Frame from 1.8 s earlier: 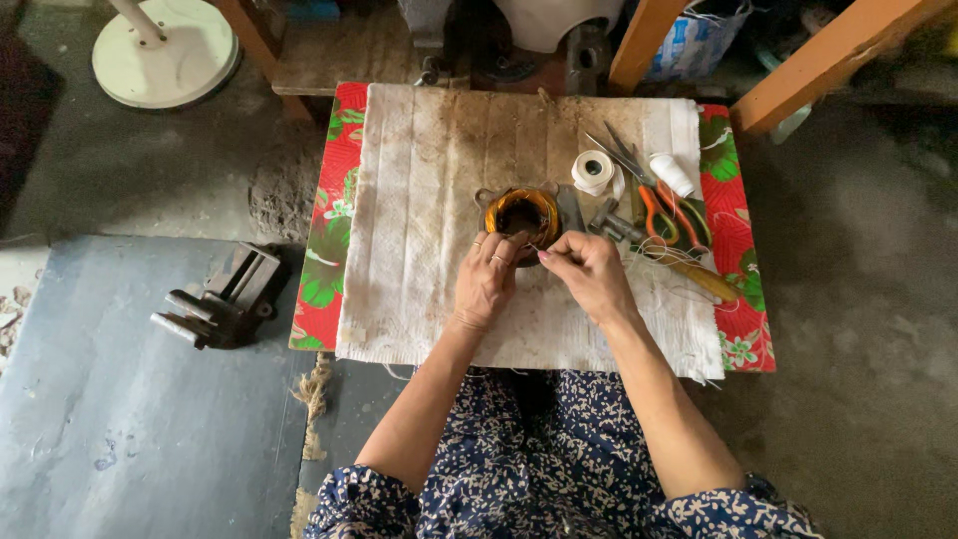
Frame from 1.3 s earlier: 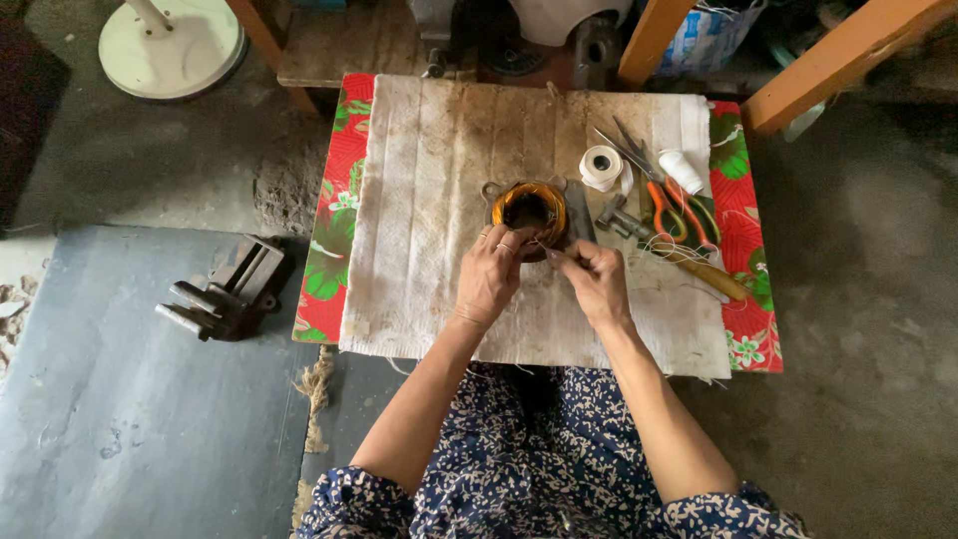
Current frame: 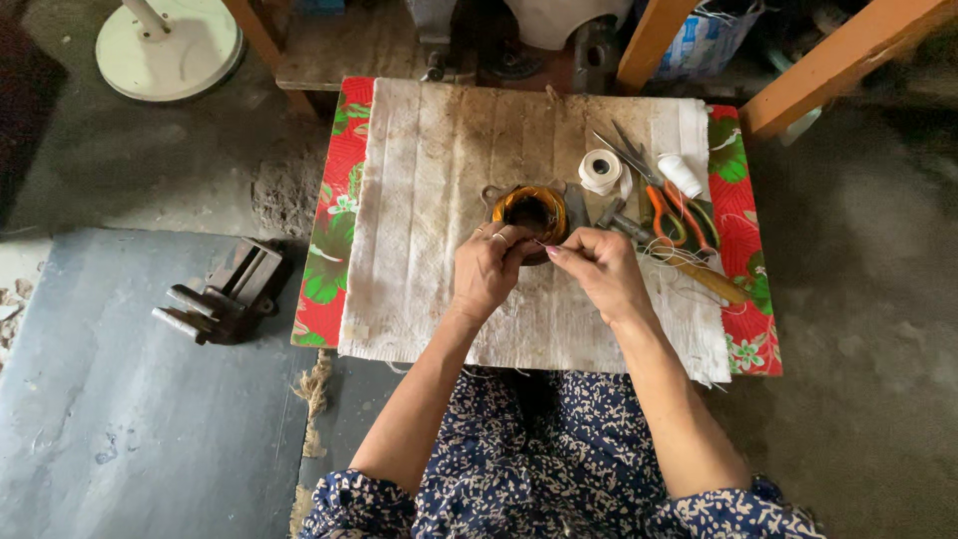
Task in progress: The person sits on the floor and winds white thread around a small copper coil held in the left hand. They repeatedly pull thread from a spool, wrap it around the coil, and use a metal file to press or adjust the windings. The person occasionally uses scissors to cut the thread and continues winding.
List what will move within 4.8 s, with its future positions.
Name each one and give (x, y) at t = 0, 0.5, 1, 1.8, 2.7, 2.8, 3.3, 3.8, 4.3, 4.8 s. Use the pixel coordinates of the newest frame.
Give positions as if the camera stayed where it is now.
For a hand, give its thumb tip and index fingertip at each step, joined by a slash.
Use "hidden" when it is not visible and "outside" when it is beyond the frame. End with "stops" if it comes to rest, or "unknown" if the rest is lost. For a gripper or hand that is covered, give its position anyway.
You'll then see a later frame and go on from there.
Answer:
right hand: (551, 251)/(562, 265) (556, 268)/(563, 282) (566, 255)/(573, 269) (553, 254)/(567, 270) (562, 260)/(569, 275) (567, 250)/(576, 268) (543, 251)/(550, 264) (481, 420)/(502, 383) (687, 290)/(688, 274) (682, 289)/(684, 284)

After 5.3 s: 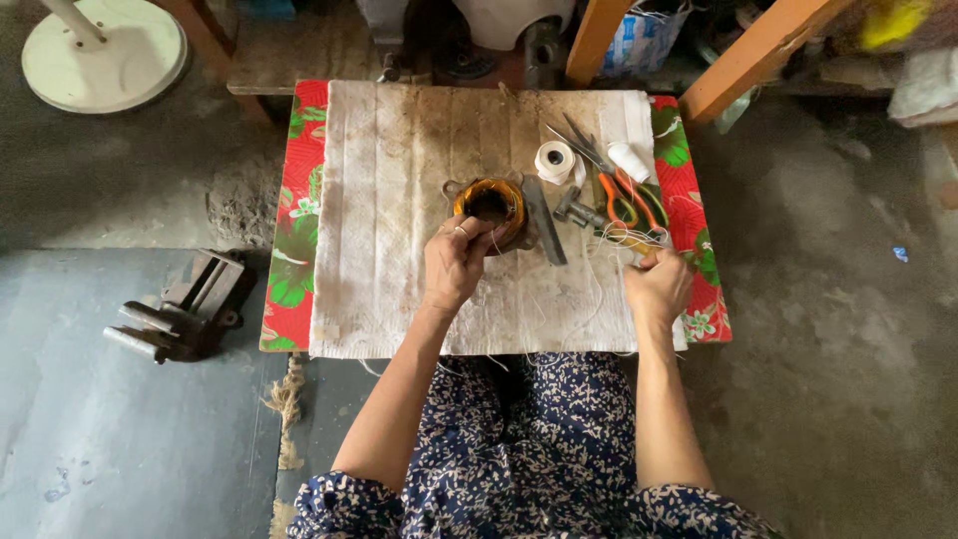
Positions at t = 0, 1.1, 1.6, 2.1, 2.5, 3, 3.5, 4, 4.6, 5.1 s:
right hand: (635, 267)/(647, 264) (648, 267)/(655, 268) (566, 250)/(572, 250) (631, 260)/(636, 257) (620, 278)/(625, 273) (610, 272)/(628, 286) (603, 280)/(613, 286) (533, 289)/(542, 289) (533, 303)/(542, 297) (534, 300)/(543, 296)

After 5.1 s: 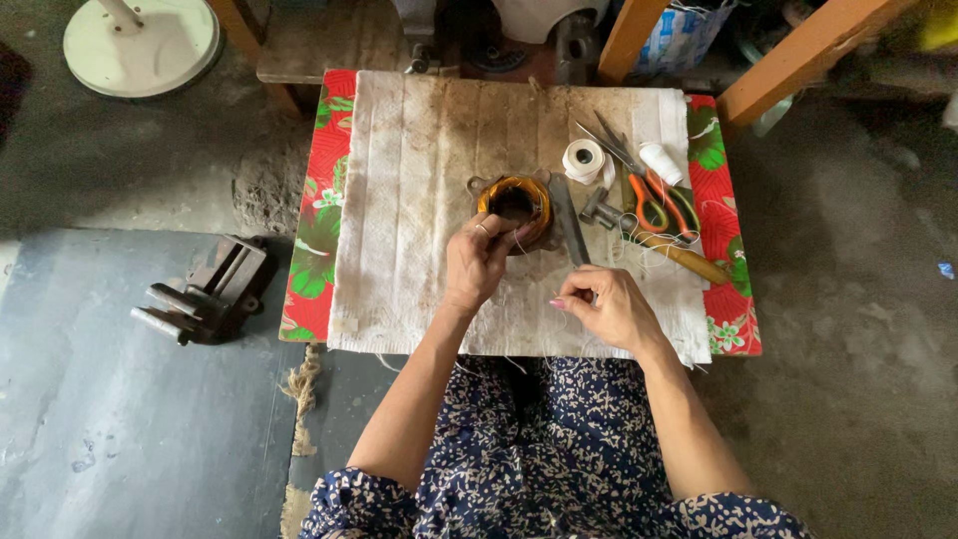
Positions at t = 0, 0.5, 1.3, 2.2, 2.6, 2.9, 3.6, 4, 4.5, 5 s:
length of white thread: (644, 246) (645, 244) (643, 242) (644, 240) (647, 243) (653, 245) (656, 245) (646, 207) (583, 234) (575, 237)
right hand: (555, 304)/(565, 300) (558, 301)/(568, 295) (557, 299)/(567, 291) (537, 241)/(550, 232) (517, 209)/(502, 210) (520, 217)/(527, 233) (531, 159)/(541, 156) (883, 168)/(914, 169) (643, 177)/(655, 176) (638, 195)/(647, 195)

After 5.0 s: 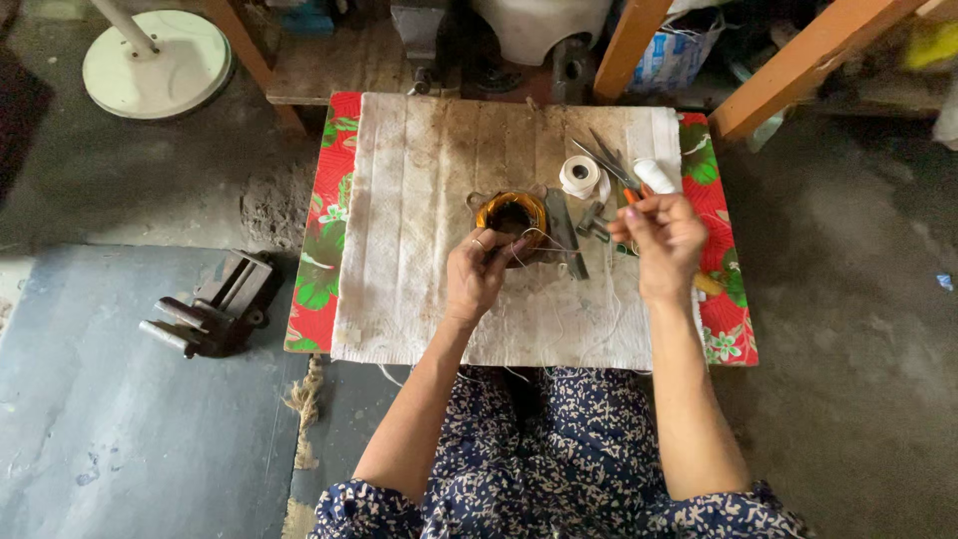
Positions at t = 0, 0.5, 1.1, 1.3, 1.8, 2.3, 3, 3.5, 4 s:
length of white thread: (572, 249) (533, 236) (536, 240) (537, 242) (557, 296) (718, 267) (613, 249) (539, 241) (612, 231)
right hand: (632, 209)/(640, 208) (546, 242)/(551, 241) (536, 273)/(543, 270) (506, 299)/(516, 295) (609, 399)/(620, 405) (902, 266)/(901, 268) (677, 185)/(698, 177) (556, 246)/(563, 235) (702, 230)/(707, 232)

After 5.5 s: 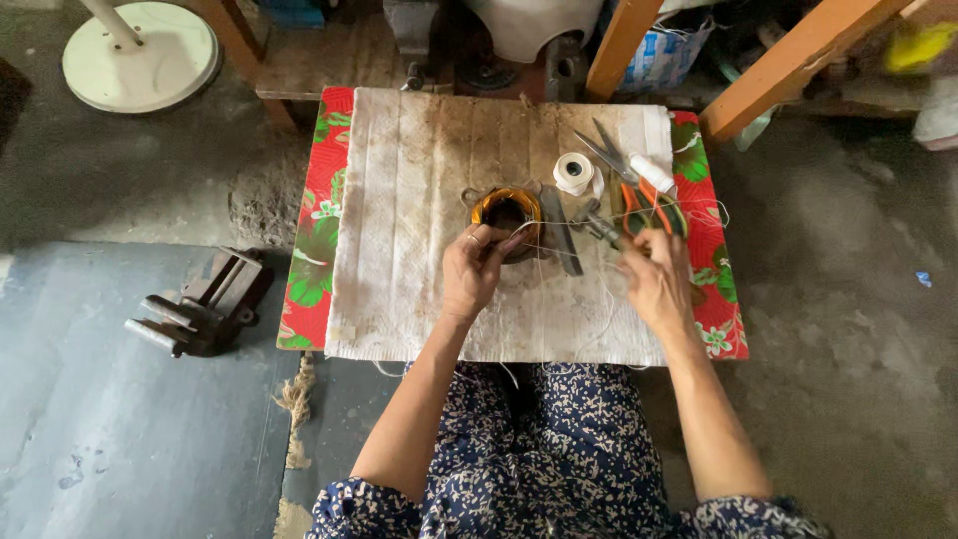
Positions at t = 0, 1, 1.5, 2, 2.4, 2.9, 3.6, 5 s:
length of white thread: (599, 223) (584, 220) (581, 221) (642, 328) (596, 297) (563, 266) (574, 312) (563, 238)
small hammer with wooden handle: (623, 246) (635, 251) (639, 252) (632, 269) (632, 269) (621, 262) (622, 276) (622, 276)
right hand: (630, 269)/(625, 258) (634, 262)/(650, 250) (662, 291)/(670, 277) (724, 277)/(706, 296) (675, 332)/(669, 346) (638, 316)/(665, 300) (607, 342)/(612, 306) (628, 214)/(644, 197)

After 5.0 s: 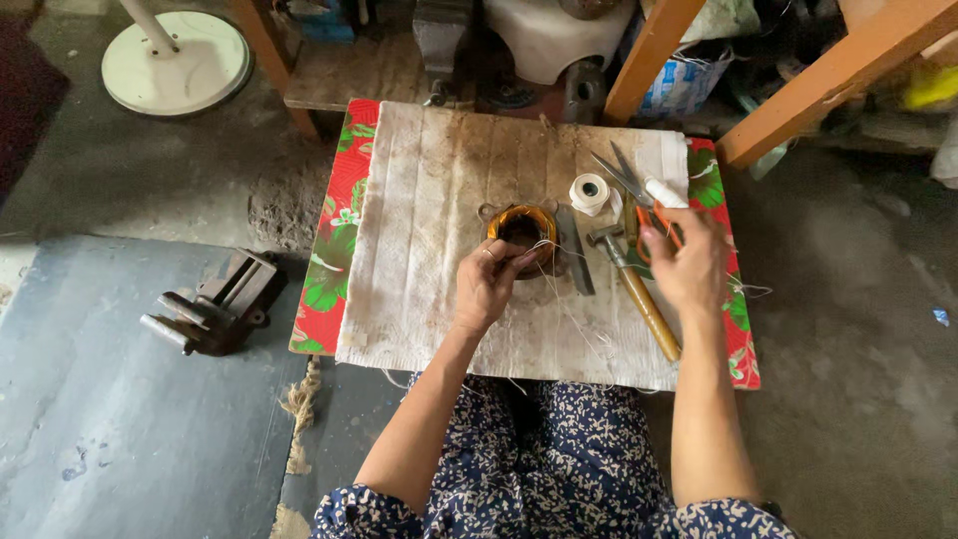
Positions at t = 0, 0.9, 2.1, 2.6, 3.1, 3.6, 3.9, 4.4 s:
length of white thread: (576, 256) (570, 257) (548, 247) (600, 226) (544, 260) (577, 245) (630, 269) (571, 255)
right hand: (642, 236)/(659, 220) (646, 234)/(661, 218) (563, 252)/(571, 237) (687, 207)/(689, 206) (579, 250)/(588, 222) (620, 250)/(620, 245) (753, 296)/(750, 292) (608, 230)/(622, 210)

